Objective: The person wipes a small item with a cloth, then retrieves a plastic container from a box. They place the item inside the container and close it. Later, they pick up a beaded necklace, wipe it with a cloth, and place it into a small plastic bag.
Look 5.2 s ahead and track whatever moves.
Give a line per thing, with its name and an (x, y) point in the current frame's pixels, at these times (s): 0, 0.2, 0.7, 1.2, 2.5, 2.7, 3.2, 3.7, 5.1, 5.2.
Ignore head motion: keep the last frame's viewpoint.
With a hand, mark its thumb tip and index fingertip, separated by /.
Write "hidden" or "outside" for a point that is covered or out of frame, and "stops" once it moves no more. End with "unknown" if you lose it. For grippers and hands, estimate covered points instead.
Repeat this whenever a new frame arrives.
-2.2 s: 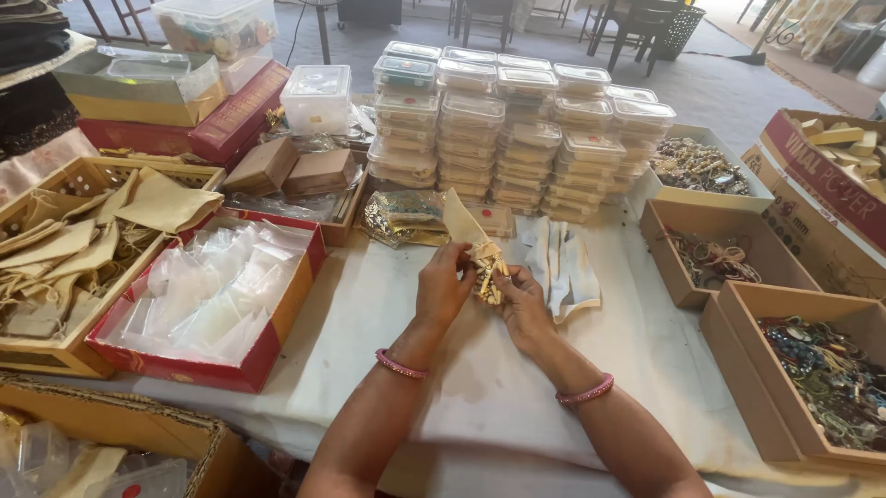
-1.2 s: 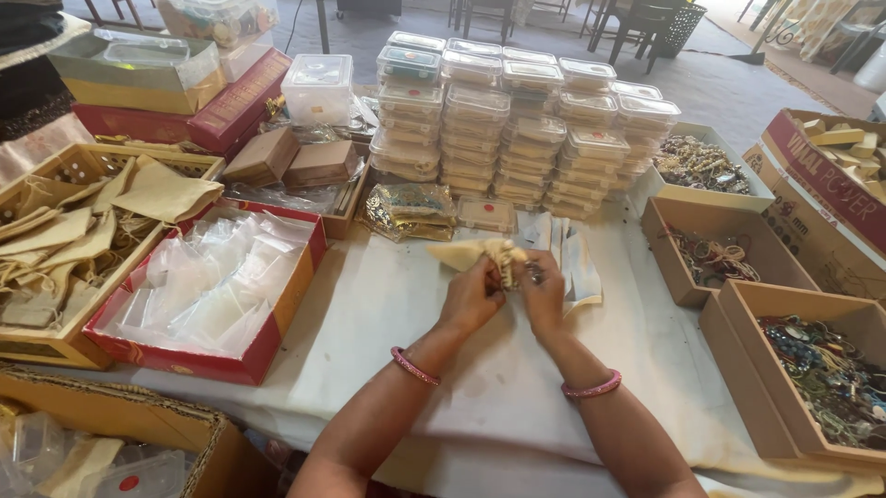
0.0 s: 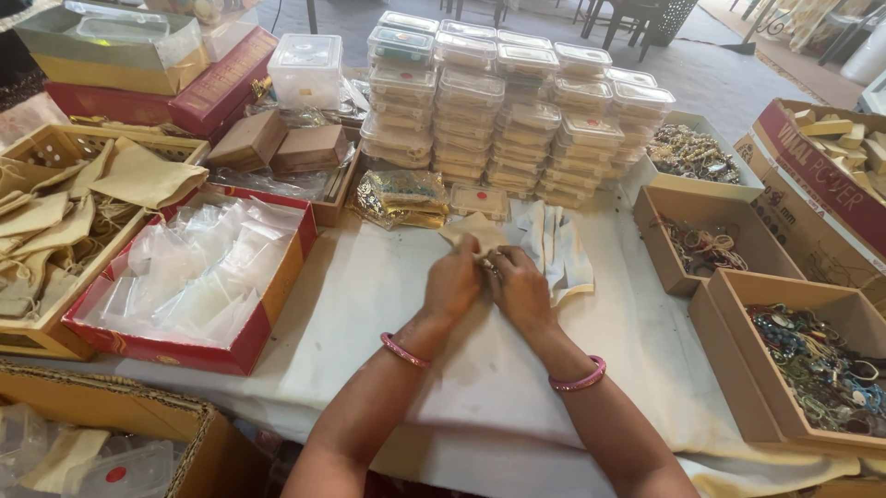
beige cloth drawstring pouch: (476, 235) (473, 238) (449, 236) (493, 256) (494, 250) (493, 255) (494, 256) (484, 264) (467, 278) (473, 274)
left hand: (478, 264)/(474, 250) (489, 269)/(482, 254) (471, 262)/(467, 249) (485, 253)/(479, 237) (486, 271)/(473, 243) (484, 280)/(478, 258) (487, 286)/(489, 276) (474, 262)/(475, 248) (451, 239)/(442, 224) (457, 236)/(448, 222)
right hand: (491, 272)/(491, 257) (495, 270)/(497, 256) (481, 286)/(478, 267) (498, 259)/(498, 248) (495, 273)/(505, 260) (494, 286)/(496, 260) (489, 292)/(501, 267) (491, 280)/(491, 243) (464, 300)/(470, 251) (461, 301)/(468, 254)

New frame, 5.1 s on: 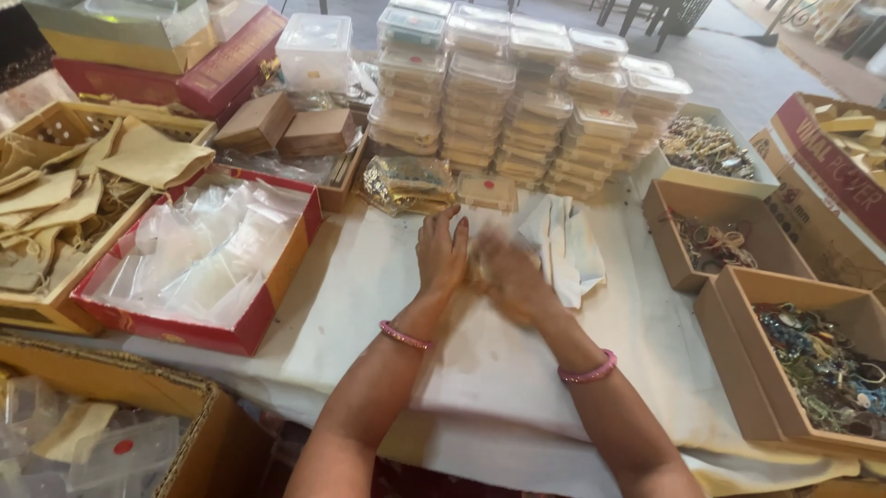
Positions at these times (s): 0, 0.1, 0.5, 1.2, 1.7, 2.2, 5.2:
beige cloth drawstring pouch: (479, 263) (485, 259) (502, 250) (468, 279) (465, 274) (473, 283) hidden
left hand: (464, 223)/(456, 207) (470, 220)/(462, 206) (501, 263)/(494, 224) (460, 221)/(457, 212) (25, 277)/outside outside outside
right hand: (475, 284)/(483, 236) (472, 286)/(481, 239) (516, 257)/(513, 242) (466, 300)/(465, 247) (470, 301)/(460, 263) (479, 310)/(471, 274) unknown

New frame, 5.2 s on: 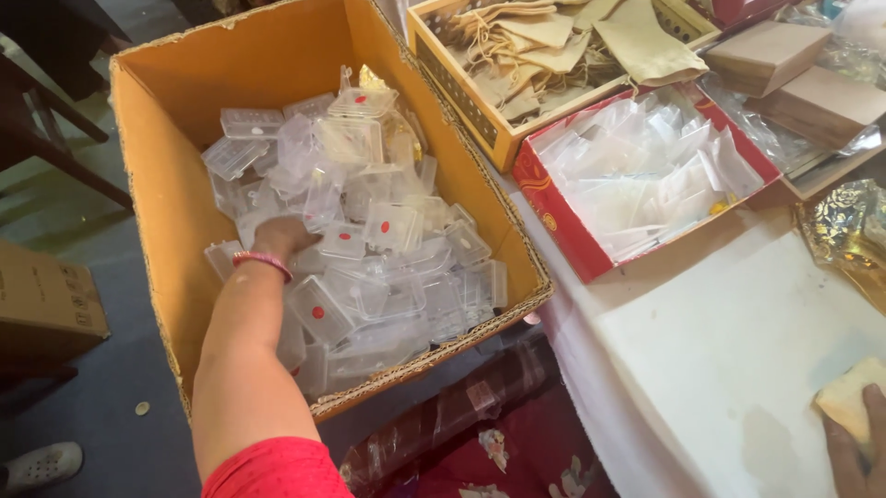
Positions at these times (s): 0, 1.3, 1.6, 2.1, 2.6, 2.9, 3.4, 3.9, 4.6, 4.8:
beige cloth drawstring pouch: hidden (863, 397) (860, 401) (870, 412) (876, 400) (878, 393) (885, 392) (880, 384) outside outside
clear plastic container with hinged lid: hidden hidden hidden hidden hidden hidden hidden hidden (862, 88) (833, 291)
clear plastic container with red sticker: hidden (272, 159) (228, 149) (265, 142) (237, 129) (237, 129) (237, 129) (237, 129) hidden hidden
gold foil packet: (393, 118) (393, 118) (393, 118) (393, 118) (365, 99) (220, 155) (298, 176) (298, 176) (298, 176) hidden
left hand: (313, 246)/(294, 237) (254, 135)/(228, 141) (202, 119)/(191, 122) (265, 167)/(269, 128) (378, 162)/(396, 145) (274, 177)/(272, 175) (349, 141)/(345, 140) (371, 164)/(349, 154) (834, 7)/outside (871, 231)/outside

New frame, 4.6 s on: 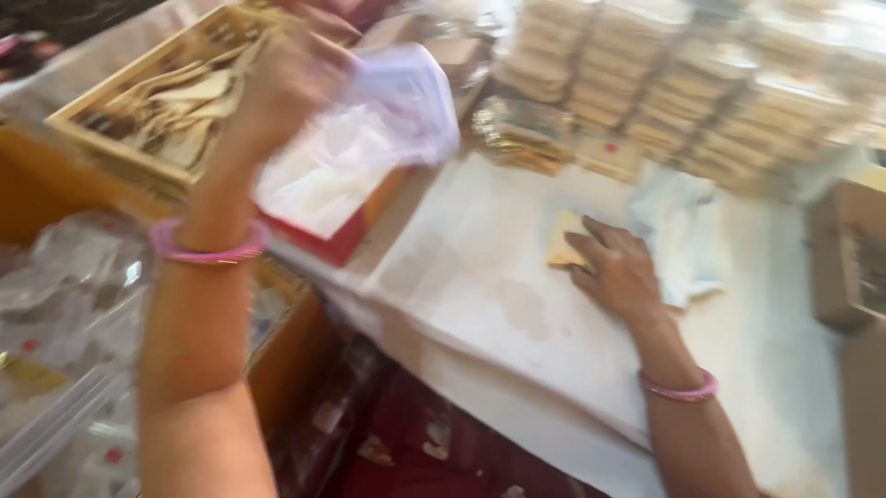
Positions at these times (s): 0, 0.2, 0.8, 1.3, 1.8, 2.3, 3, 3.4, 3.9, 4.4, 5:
beige cloth drawstring pouch: (569, 239) (604, 231) (664, 253) (664, 253) (648, 224) (579, 217) (592, 221) (599, 221) (586, 220) (584, 225) (581, 226)
clear plastic container with hinged lid: (392, 108) (511, 215) (551, 226) (561, 219) (558, 221) (568, 219) (577, 221) stops
left hand: (333, 74)/(342, 47) (498, 169)/(505, 161) (524, 267)/(539, 181) (539, 255)/(539, 155) (540, 253)/(516, 155) (543, 267)/(524, 160) (556, 235)/(561, 209) (561, 244)/(554, 236) (555, 238)/(552, 228) (548, 237)/(550, 227) (567, 221)/(553, 199)
right hand: (577, 268)/(574, 232) (586, 257)/(593, 223) (568, 260)/(576, 231) (625, 209)/(635, 201) (623, 242)/(631, 221) (567, 242)/(561, 232) (605, 243)/(602, 236) (607, 253)/(591, 241) (574, 243)/(586, 221) (582, 257)/(603, 227) (577, 251)/(599, 226)

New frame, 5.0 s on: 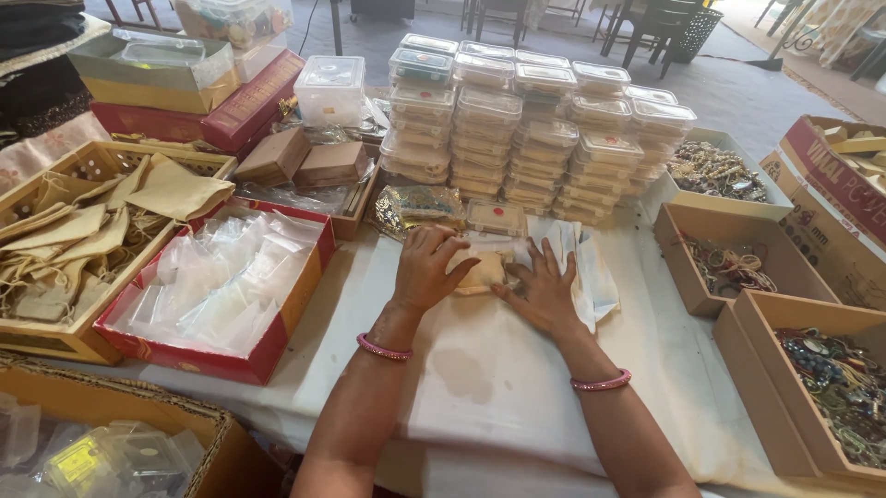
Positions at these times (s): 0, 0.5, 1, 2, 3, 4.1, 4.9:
beige cloth drawstring pouch: (480, 271) (481, 272) (486, 272) (484, 270) (479, 271) (624, 243) (621, 241)
clear plastic container with hinged lid: (487, 266) (481, 268) (486, 269) (484, 267) (479, 268) (624, 243) (621, 241)
left hand: (478, 264)/(463, 246) (472, 273)/(476, 263) (479, 306)/(475, 250) (471, 299)/(474, 259) (472, 301)/(464, 253) (478, 300)/(469, 266) (462, 303)/(458, 272)
right hand: (494, 290)/(509, 265) (506, 280)/(500, 255) (524, 267)/(508, 256) (496, 301)/(502, 260) (490, 292)/(496, 262) (653, 259)/(644, 255) (715, 221)/(718, 211)

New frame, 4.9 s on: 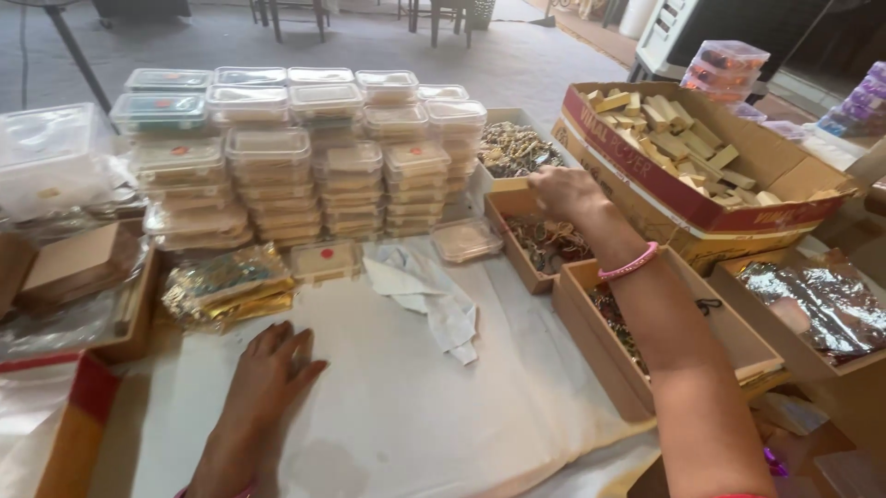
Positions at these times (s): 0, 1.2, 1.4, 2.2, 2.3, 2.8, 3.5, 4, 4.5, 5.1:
large bunch of cord bracelets: (550, 242) (573, 227) (631, 212) (616, 272) stops
small bunch of cord bracelets: hidden hidden (571, 250) (571, 250) (571, 250) (563, 255) (643, 230) hidden hidden hidden
right hand: (534, 201)/(535, 190) (578, 247)/(564, 219) (650, 234)/(638, 198) (578, 232)/(583, 219) (562, 236)/(577, 222) (559, 270)/(570, 270) (654, 231)/(649, 223) (566, 248)/(565, 235) (556, 258)/(549, 255) (602, 263)/(603, 253)

